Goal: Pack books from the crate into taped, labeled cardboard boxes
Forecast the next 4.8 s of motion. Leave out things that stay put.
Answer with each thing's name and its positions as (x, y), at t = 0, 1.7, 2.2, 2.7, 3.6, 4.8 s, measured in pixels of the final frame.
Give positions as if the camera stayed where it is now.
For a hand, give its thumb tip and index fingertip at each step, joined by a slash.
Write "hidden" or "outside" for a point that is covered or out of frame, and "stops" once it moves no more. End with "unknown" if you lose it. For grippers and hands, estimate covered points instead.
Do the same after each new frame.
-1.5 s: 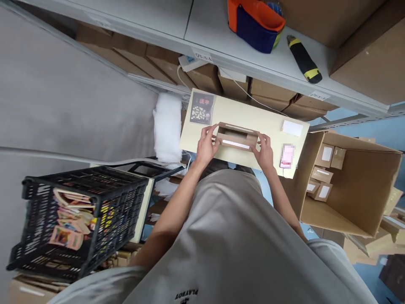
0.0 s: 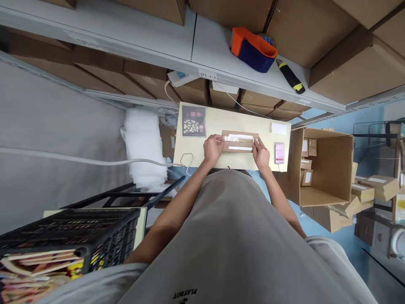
small cardboard box with white label: (240, 141) (237, 142) (236, 153) (237, 141) (227, 137) (227, 137)
orange and blue tape dispenser: (253, 50) (253, 50) (253, 50) (253, 50) (251, 46) (241, 132)
left hand: (222, 140)/(223, 139) (226, 134)/(227, 138) (225, 147)/(224, 150) (225, 138)/(221, 138) (236, 85)/(242, 84) (232, 150)/(231, 146)

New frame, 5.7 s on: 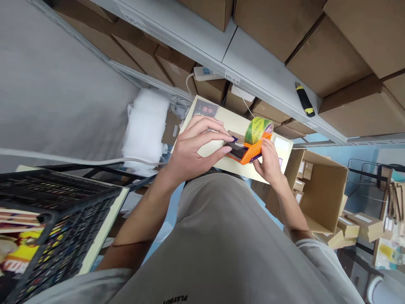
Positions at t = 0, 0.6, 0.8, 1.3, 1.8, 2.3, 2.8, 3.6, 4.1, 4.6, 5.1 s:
small cardboard box with white label: (235, 138) (235, 138) (235, 138) (235, 138) (235, 138) (235, 138) (235, 138) (246, 147) (248, 149) (250, 151) (249, 153)
orange and blue tape dispenser: (251, 143) (250, 143) (246, 144) (236, 154) (251, 160) (248, 149) (248, 148) (273, 157) (269, 161) (273, 130) (279, 78)
left hand: (232, 147)/(231, 142) (224, 150)/(225, 148) (216, 149)/(218, 148) (217, 146)/(218, 150) (217, 142)/(217, 145) (216, 139)/(216, 141) unknown
right hand: (251, 154)/(247, 144) (251, 154)/(245, 148) (246, 155)/(241, 148) (232, 165)/(239, 161) (247, 165)/(253, 163) (244, 156)/(251, 155) (243, 156)/(251, 155) (267, 162)/(274, 165) (262, 167)/(267, 166) unknown

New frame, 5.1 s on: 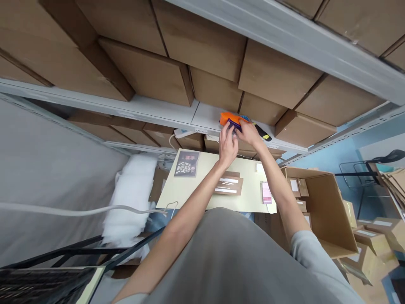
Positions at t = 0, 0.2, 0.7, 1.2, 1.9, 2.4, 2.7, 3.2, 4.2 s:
small cardboard box with white label: (228, 183) (228, 183) (227, 181) (229, 181) (226, 165) (223, 176) (223, 170) (223, 175) (220, 179)
left hand: (235, 135)/(235, 125) (231, 137)/(231, 129) (215, 181)/(211, 178) (219, 180)/(216, 182) (207, 182)/(211, 178) (207, 175)/(209, 171) (201, 170)/(206, 171) (215, 178)/(218, 173) (209, 189)/(202, 178)
right hand: (237, 129)/(237, 125) (234, 126)/(234, 122) (238, 177)/(247, 172) (241, 184)/(242, 181) (242, 182)/(240, 181) (241, 175)/(238, 177) (243, 176)/(239, 177) (234, 178)/(232, 176) (236, 185)/(239, 179)

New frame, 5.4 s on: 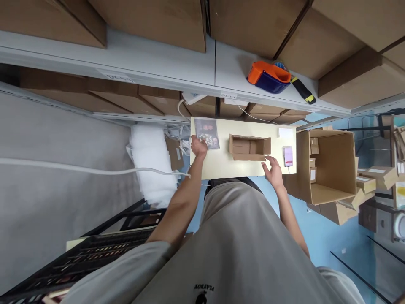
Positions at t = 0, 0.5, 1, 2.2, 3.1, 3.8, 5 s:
orange and blue tape dispenser: (269, 77) (269, 77) (269, 77) (269, 77) (269, 77) (269, 77) (265, 113)
dark book in translucent sleeve: hidden (220, 145) (249, 148) (247, 148) (249, 147) hidden hidden
right hand: (262, 161)/(263, 157) (243, 149)/(239, 138) (255, 150)/(252, 138) (252, 148)/(245, 145) (260, 137)/(258, 134) (260, 144)/(257, 143) (263, 124)/(258, 114)

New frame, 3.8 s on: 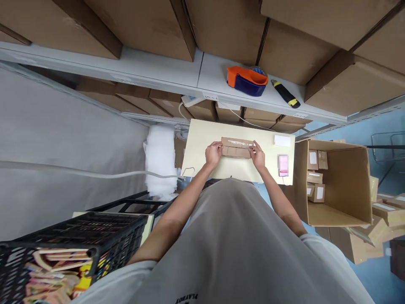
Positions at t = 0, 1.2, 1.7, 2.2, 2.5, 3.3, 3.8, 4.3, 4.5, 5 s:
orange and blue tape dispenser: (247, 81) (236, 112) (232, 141) (236, 151) (241, 153) (249, 143) (248, 140) (247, 145) stops
left hand: (220, 147)/(225, 146) (225, 134)/(225, 129) (221, 156)/(221, 153) (220, 153)/(220, 138) (229, 156)/(227, 154) (209, 145)/(208, 145) (215, 144)/(213, 146) (213, 144)/(212, 145) (216, 146)/(215, 146) (227, 149)/(221, 137)
right hand: (250, 149)/(248, 148) (230, 122)/(232, 115) (220, 153)/(223, 146) (234, 164)/(234, 158) (241, 164)/(240, 157) (246, 146)/(255, 147) (239, 140)/(256, 143) (237, 145)/(255, 146) stops

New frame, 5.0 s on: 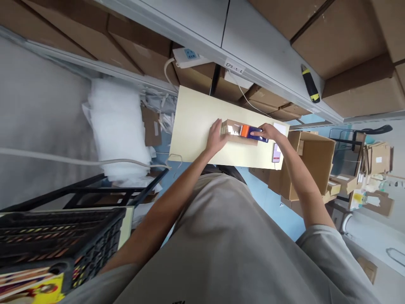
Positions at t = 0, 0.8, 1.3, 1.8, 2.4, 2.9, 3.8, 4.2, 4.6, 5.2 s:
small cardboard box with white label: (239, 133) (245, 134) (245, 134) (244, 134) (246, 134) (246, 134) (242, 133) (242, 133) (238, 132) (227, 132)
orange and blue tape dispenser: (254, 133) (257, 138) (271, 138) (279, 122) (295, 85) (280, 58) stops
left hand: (232, 134)/(224, 119) (242, 145)/(236, 119) (243, 144)/(233, 119) (243, 143)/(232, 119) (288, 125)/(293, 92) (252, 114)/(250, 99) unknown
right hand: (247, 134)/(260, 137) (251, 143)/(258, 138) (265, 142)/(272, 140) unknown

